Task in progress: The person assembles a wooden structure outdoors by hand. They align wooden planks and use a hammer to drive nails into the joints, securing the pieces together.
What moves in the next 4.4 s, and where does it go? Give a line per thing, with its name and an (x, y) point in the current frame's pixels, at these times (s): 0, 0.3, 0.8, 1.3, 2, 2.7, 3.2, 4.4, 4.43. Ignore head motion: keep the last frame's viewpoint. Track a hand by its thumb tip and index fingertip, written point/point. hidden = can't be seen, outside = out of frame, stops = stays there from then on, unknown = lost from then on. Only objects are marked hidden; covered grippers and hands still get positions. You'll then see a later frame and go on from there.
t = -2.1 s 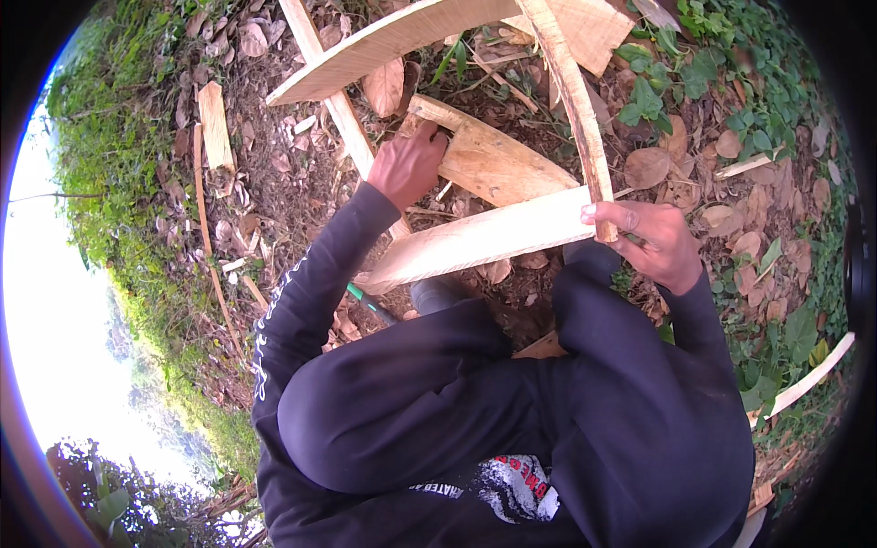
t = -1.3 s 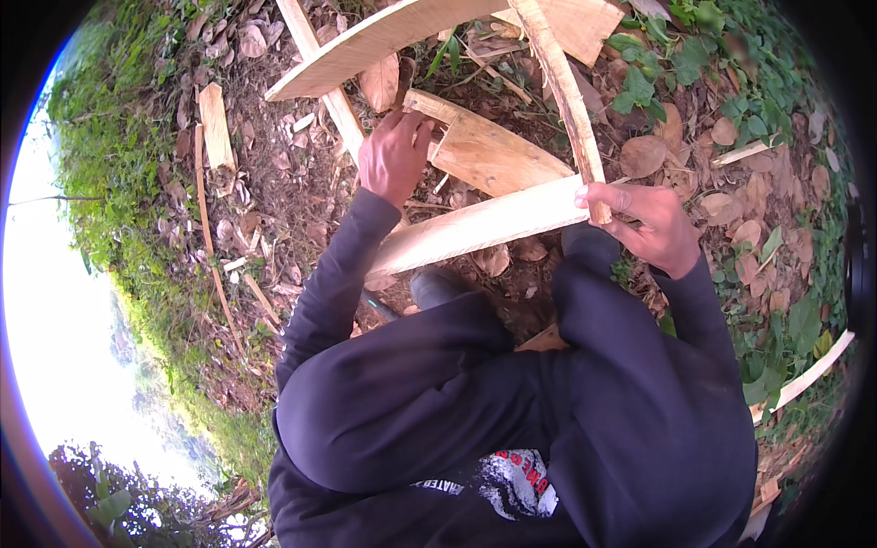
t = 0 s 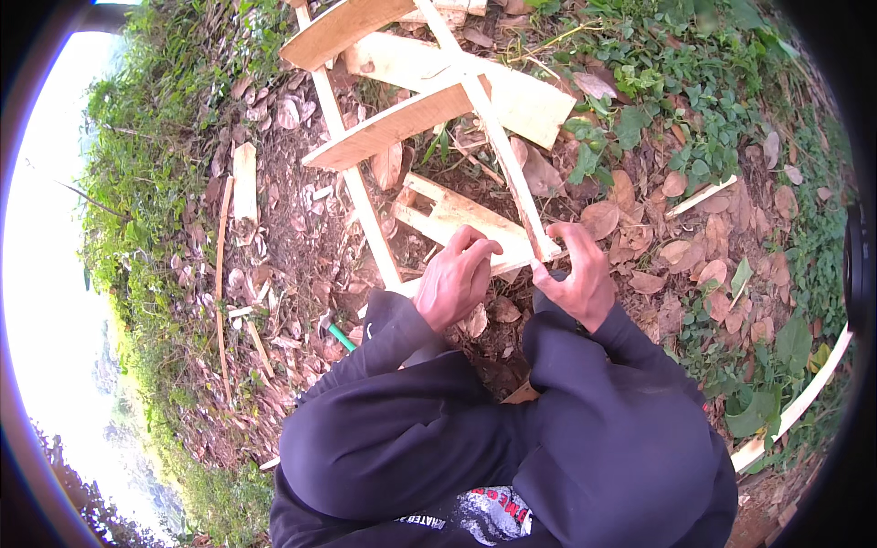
wooden frame of rails and cross planks: (408, 130) (417, 127) (421, 143) (442, 182) (542, 195) (540, 201) (539, 203) (540, 210) (540, 211)
small metal nail: hidden hidden hidden hidden (495, 235) (539, 243) stops
left hand: (485, 259)/(496, 250) (485, 256)/(497, 249) (484, 253)/(496, 245) (486, 247)/(486, 229) (493, 244)/(493, 233) (538, 256)/(538, 244) stops
right hand: (537, 266)/(558, 226) (541, 257)/(568, 246) (538, 259)/(562, 244) (547, 256)/(539, 227) (564, 249)/(552, 218) (560, 247)/(546, 222) (560, 249)/(546, 225) (561, 243)/(551, 226) (562, 242)/(550, 226)

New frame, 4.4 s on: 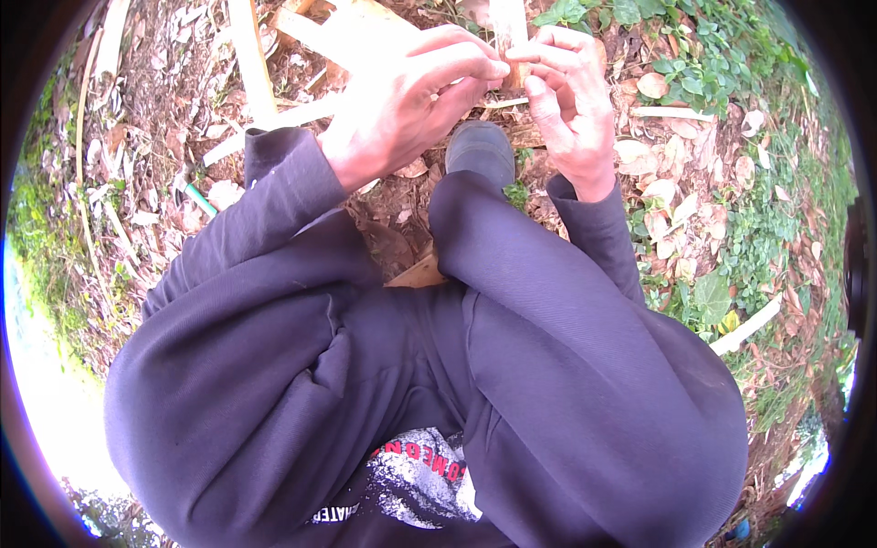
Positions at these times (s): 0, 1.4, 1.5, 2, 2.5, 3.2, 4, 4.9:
wooden frame of rails and cross planks: (508, 27) (505, 8) (511, 7) (509, 7) (510, 5) (512, 5) stops
left hand: (492, 86)/(492, 76) (514, 65)/(518, 52) (509, 66)/(511, 53) (510, 70)/(516, 45) (511, 69)/(517, 55) (510, 73)/(515, 59) (510, 76)/(516, 67) (493, 63)/(502, 60)
right hand: (529, 80)/(520, 52) (529, 72)/(537, 35) (528, 72)/(535, 36) (528, 72)/(522, 51) (525, 75)/(525, 53) (520, 79)/(522, 59) (527, 78)/(528, 71) (515, 78)/(518, 66)

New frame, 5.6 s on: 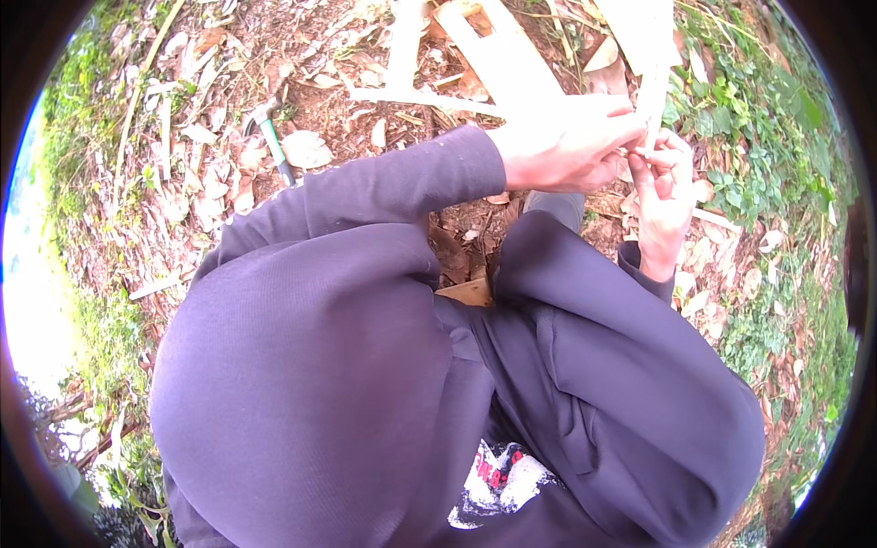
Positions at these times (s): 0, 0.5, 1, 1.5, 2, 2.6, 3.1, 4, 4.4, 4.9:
wooden frame of rails and cross planks: (655, 71) (653, 75) (653, 77) (648, 88) stops
left hand: (618, 152)/(630, 142) (621, 149)/(630, 137) (628, 151)/(640, 143) (586, 147)/(608, 136) (597, 147)/(609, 138) (598, 149)/(611, 146) (593, 146)/(618, 140) (639, 157)/(643, 151) (635, 142)/(639, 136) (634, 145)/(635, 136)

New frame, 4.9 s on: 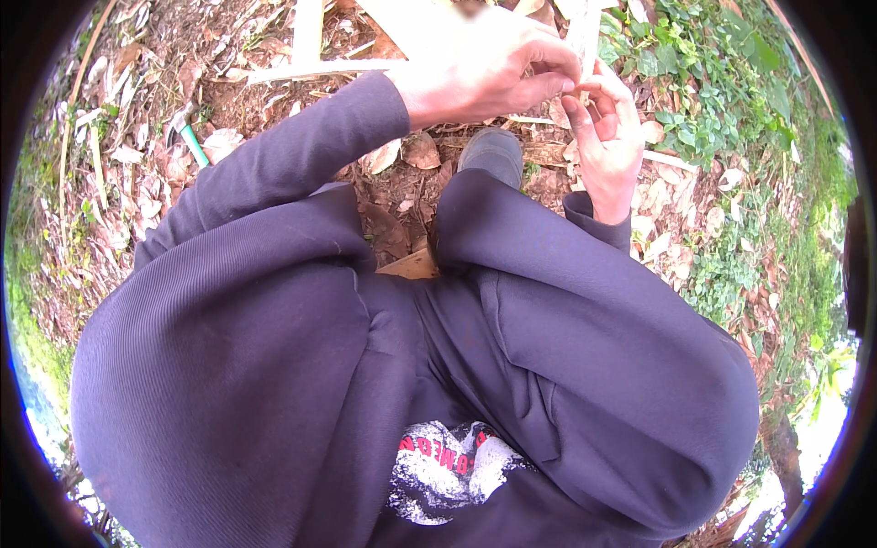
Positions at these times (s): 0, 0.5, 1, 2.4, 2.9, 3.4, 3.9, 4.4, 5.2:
wooden frame of rails and cross planks: (585, 30) (587, 30) (586, 18) (440, 25) stops
left hand: (570, 87)/(571, 79) (571, 86)/(573, 81) (575, 96)/(573, 92) outside outside outside outside outside outside
right hand: (571, 101)/(582, 74) (570, 102)/(582, 77) (570, 102)/(575, 82) (616, 98)/(618, 96) (571, 111)/(571, 110) (574, 119)/(574, 119) (573, 120)/(573, 120) (574, 126)/(575, 125) (586, 143)/(576, 136)

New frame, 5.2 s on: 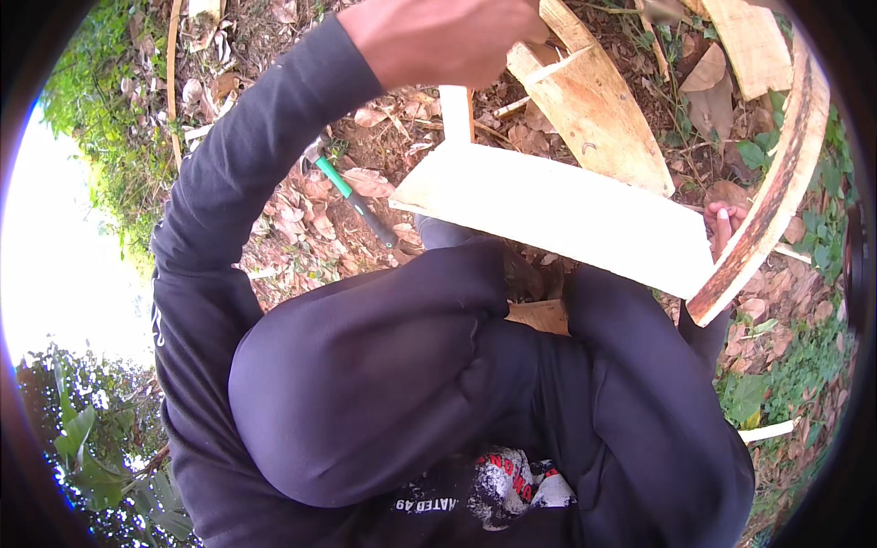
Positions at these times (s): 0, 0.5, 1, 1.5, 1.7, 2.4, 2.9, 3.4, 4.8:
small metal nail: hidden hidden hidden (550, 38) (548, 87) (522, 38) hidden hidden hidden
left hand: (493, 39)/(531, 35) (522, 85)/(519, 62) (517, 66)/(515, 58) (524, 42)/(523, 27) (540, 82)/(535, 73) (492, 55)/(527, 45) (503, 67)/(525, 52) (504, 70)/(514, 57) (495, 67)/(528, 54)
right hand: (732, 216)/(725, 197) (723, 209)/(723, 207) (718, 212)/(718, 206) (710, 216)/(716, 197) (710, 215)/(715, 196) (704, 215)/(714, 190) stops

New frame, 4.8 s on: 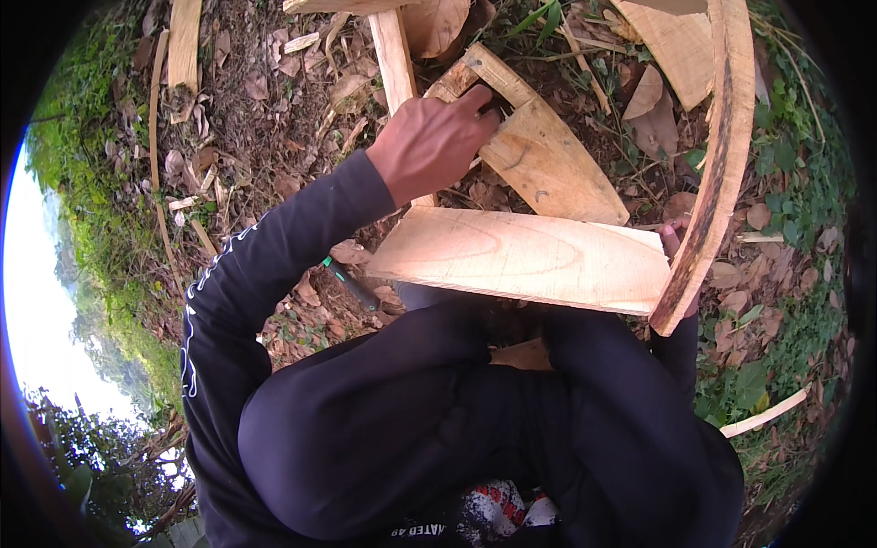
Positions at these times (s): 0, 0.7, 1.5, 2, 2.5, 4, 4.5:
left hand: (449, 132)/(478, 115) (463, 131)/(476, 111) (459, 133)/(471, 118) (456, 137)/(478, 112) (458, 128)/(466, 114) (453, 99)/(468, 94) (439, 125)/(468, 107)

